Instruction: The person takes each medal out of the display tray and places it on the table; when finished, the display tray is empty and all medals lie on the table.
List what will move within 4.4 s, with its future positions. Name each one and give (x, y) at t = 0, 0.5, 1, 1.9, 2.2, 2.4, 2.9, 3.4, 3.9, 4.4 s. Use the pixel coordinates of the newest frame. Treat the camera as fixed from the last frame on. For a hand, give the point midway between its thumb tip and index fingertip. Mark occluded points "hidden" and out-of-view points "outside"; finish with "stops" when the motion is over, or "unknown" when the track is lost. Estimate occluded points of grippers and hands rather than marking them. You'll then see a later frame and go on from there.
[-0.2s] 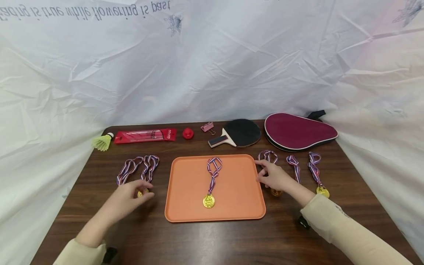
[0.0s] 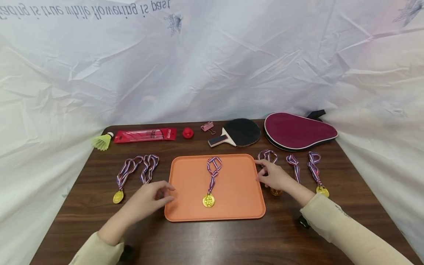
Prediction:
gold medal with striped ribbon: (209, 201) (209, 201) (209, 200) (210, 201) (209, 202) (207, 200) (195, 189) (167, 179) (119, 170) (96, 181)
left hand: (174, 197) (200, 198) (208, 202) (209, 203) (207, 202) (206, 200) (193, 188) (164, 179) (115, 171) (91, 182)

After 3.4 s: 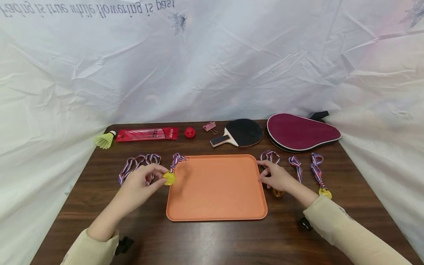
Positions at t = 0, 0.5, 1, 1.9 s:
gold medal with striped ribbon: (169, 179) (121, 169) (98, 180) (97, 206)
left hand: (166, 179) (118, 170) (93, 181) (94, 205)

